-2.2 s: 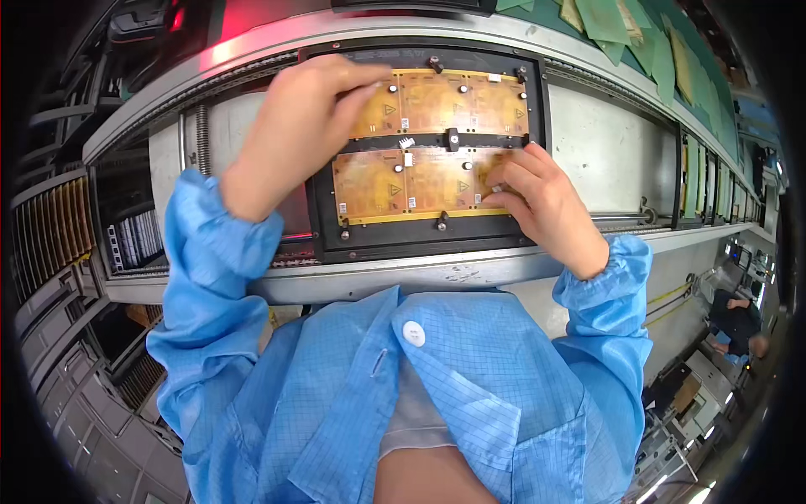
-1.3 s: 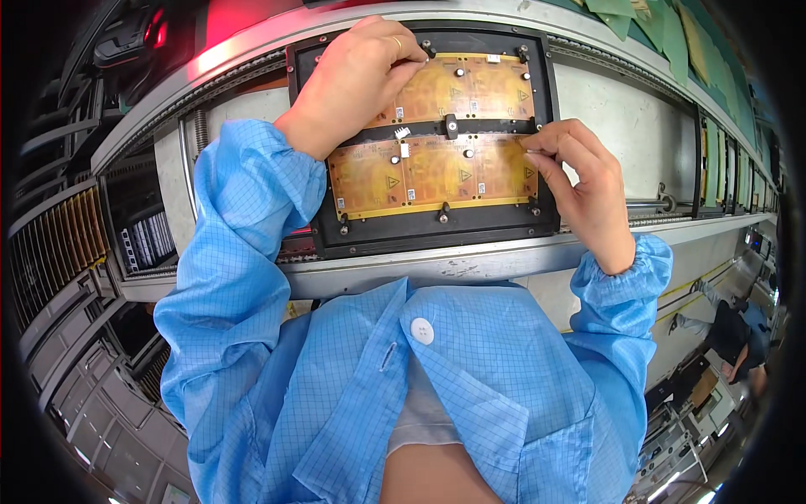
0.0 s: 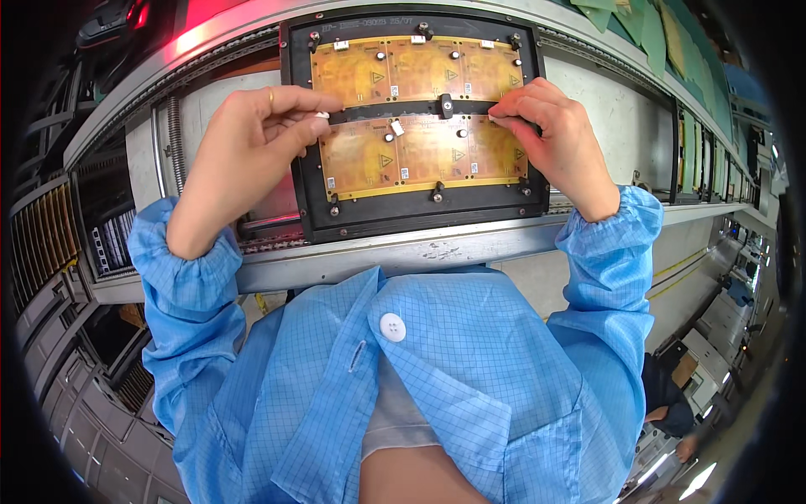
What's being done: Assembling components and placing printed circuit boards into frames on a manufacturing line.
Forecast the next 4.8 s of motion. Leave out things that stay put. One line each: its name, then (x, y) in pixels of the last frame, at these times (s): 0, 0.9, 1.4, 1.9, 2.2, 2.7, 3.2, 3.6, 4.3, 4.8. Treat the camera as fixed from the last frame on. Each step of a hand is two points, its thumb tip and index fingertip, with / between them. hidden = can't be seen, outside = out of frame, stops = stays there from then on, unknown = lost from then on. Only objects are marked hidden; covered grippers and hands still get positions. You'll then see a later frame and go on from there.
wide green cover sheet: hidden hidden hidden hidden hidden hidden outside outside outside (625, 5)
small white connector: (322, 116) (344, 123) (353, 124) stops
small white connector: (397, 127) hidden hidden (430, 122) (445, 115) (442, 117) stops
left hand: (324, 122)/(335, 104) (331, 130)/(337, 114) (340, 131)/(347, 116) (357, 150)/(365, 125) (355, 126)/(363, 106) (285, 121)/(291, 108) (265, 171)/(290, 144) (257, 181)/(287, 150) (269, 174)/(299, 147) (275, 171)/(299, 142)
right hand: (508, 121)/(501, 110) (461, 125)/(459, 114) (488, 123)/(477, 109) (468, 139)/(441, 121) (460, 121)/(448, 106) (455, 135)/(433, 111) outside outside outside (605, 87)/(635, 53)

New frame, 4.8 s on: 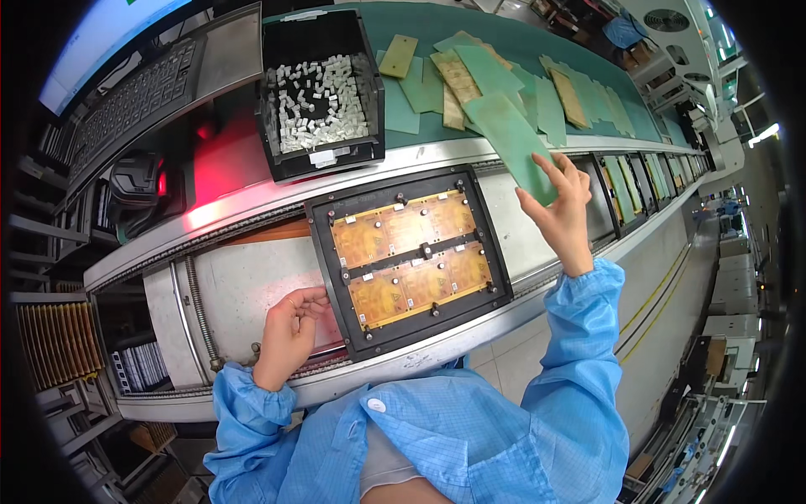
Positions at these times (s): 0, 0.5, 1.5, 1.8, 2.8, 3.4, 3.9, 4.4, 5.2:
wide green cover sheet: (399, 107) (396, 98) (453, 61) (483, 205) (389, 248) stops
wide green cover sheet: (510, 142) (485, 83) stops
worn yellowish cover strip: (458, 79) (458, 79) (458, 79) (458, 79) (458, 79) (453, 91) (454, 87) (454, 219) (453, 229)
left hand: (310, 316)/(324, 293) (298, 313)/(309, 288) (293, 315)/(307, 297) (290, 318)/(303, 301) (290, 322)/(302, 306) (238, 365)/(229, 336) (224, 386)/(215, 365) (225, 386)/(218, 366) (336, 342)/(339, 299)
right hand: (522, 192)/(536, 155) (386, 131)/(388, 110) (488, 50)/(465, 78) (496, 262)/(495, 225) (384, 308)/(406, 273) (451, 121)/(461, 103) (455, 104)/(465, 89) (452, 254)/(464, 231) (458, 276)/(474, 249)

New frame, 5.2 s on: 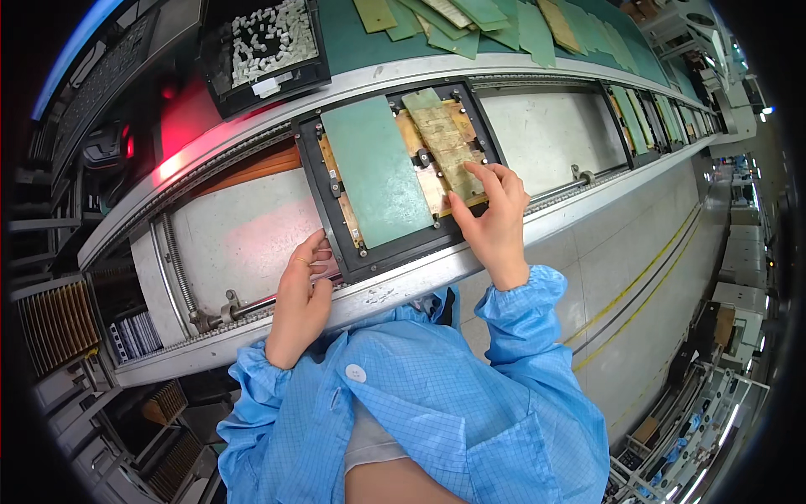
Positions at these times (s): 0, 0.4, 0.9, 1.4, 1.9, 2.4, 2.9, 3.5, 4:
black carrier frame: (403, 168) (409, 166) (497, 141) (515, 118) stops
black carrier frame: hidden hidden hidden hidden hidden outside outside (156, 276) (195, 185)
worn yellowish cover strip: (445, 142) (444, 143) (444, 143) (539, 122) hidden hidden hidden (548, 108) (548, 108)
left hand: (321, 281)/(322, 231) (325, 281)/(330, 230) (408, 242)/(432, 188) (369, 240)/(378, 181) (194, 465)/(164, 466) outside outside (233, 372)/(198, 333) (113, 235)/(136, 177)
right hand: (456, 198)/(471, 165) (492, 195)/(505, 173) (517, 209)/(528, 191) (539, 156)/(549, 143) (455, 184)/(457, 169) (299, 268)/(279, 266) (306, 286)/(286, 286) (232, 281)/(219, 221) (304, 198)/(246, 162)

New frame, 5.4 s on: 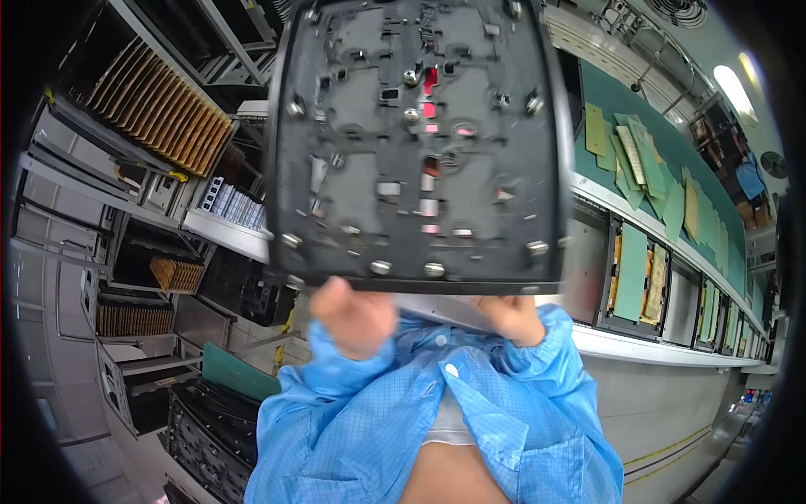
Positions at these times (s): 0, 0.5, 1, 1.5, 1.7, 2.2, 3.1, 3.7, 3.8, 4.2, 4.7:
black carrier frame: (418, 139) (422, 227) (434, 232) (404, 223) (444, 222) (433, 214) (421, 223) stops
yellow circuit board strip: hidden hidden hidden hidden hidden (112, 78) (471, 262) (452, 137) (454, 136) (434, 249) (365, 221)
yellow circuit board strip: hidden hidden hidden hidden hidden (115, 66) (452, 204) (477, 99) (479, 98) (440, 186) (423, 203)
left hand: (329, 287)/(322, 218) (333, 167)/(360, 166) (374, 160)/(392, 166) (307, 143)/(311, 138) (260, 91)/(242, 68) (105, 101)/(100, 98) (380, 192)/(370, 153) (339, 208)/(308, 184) (338, 206)/(310, 183) (363, 231)/(341, 196) (364, 224)/(347, 192)
right hand: (466, 299)/(484, 240) (527, 252)/(511, 235) (501, 283)/(512, 252) (470, 256)/(478, 235) (507, 265)/(511, 248) (525, 241)/(523, 229) (554, 253)/(543, 222) (494, 142)/(502, 117) (493, 141)/(501, 115) (511, 263)/(518, 204) (476, 288)/(504, 192)

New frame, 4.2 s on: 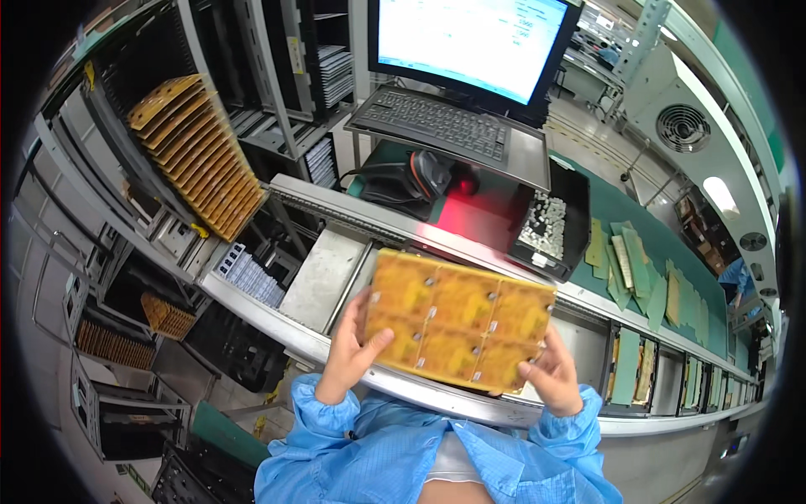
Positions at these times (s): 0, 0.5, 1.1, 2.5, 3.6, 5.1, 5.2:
yellow circuit board strip: (451, 350) (390, 320) (420, 291) (474, 287) (458, 291) (475, 301) (475, 301)
yellow circuit board strip: (462, 295) (445, 309) (487, 287) (607, 362) (256, 350) (453, 339) (454, 338)
left hand: (385, 327)/(364, 289) (390, 323)/(376, 289) (455, 310)/(423, 274) (509, 284)/(497, 278) (221, 333)/(241, 333) (322, 311)/(333, 292) (347, 314)/(356, 293)
right hand: (519, 366)/(527, 314) (490, 387)/(518, 305) (466, 310)/(485, 283) (593, 364)/(607, 358) (465, 283)/(463, 268) (490, 346)/(478, 319) (492, 350)/(483, 321)

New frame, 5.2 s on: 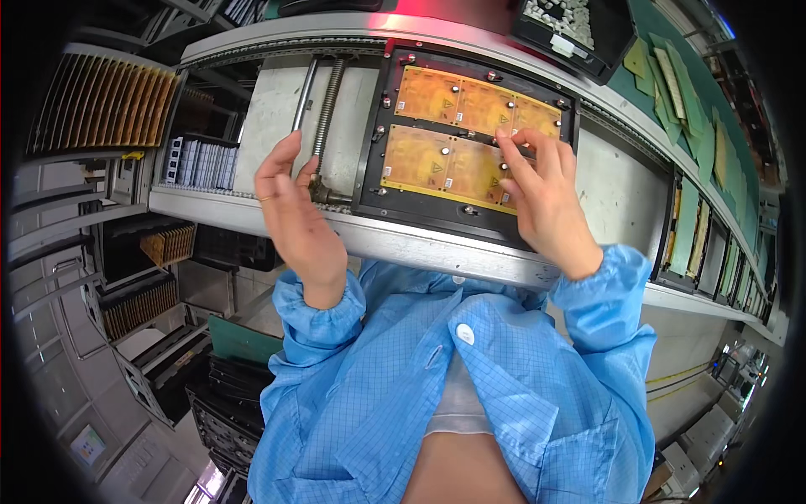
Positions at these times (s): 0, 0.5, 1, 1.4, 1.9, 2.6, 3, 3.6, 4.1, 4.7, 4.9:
yellow circuit board strip: (460, 168) (471, 173) (479, 174) stops
left hand: (277, 177)/(289, 139) (455, 239)/(435, 154) (456, 140)/(457, 128) (460, 121)/(474, 123) (410, 171)/(430, 149) (377, 198)/(386, 186) (372, 183)/(386, 178) (376, 148)/(389, 137) (401, 117)/(398, 106) (410, 99)/(407, 88) (410, 71)/(401, 65)
right hand: (519, 183)/(501, 139) (504, 241)/(504, 193) (506, 150)/(522, 145) (496, 149)/(513, 153) (563, 194)/(563, 175) (564, 235)/(563, 224) (562, 223)/(556, 215) (500, 214)/(494, 203) (491, 208)/(489, 172) (492, 200)/(496, 164) (493, 199)/(497, 163)

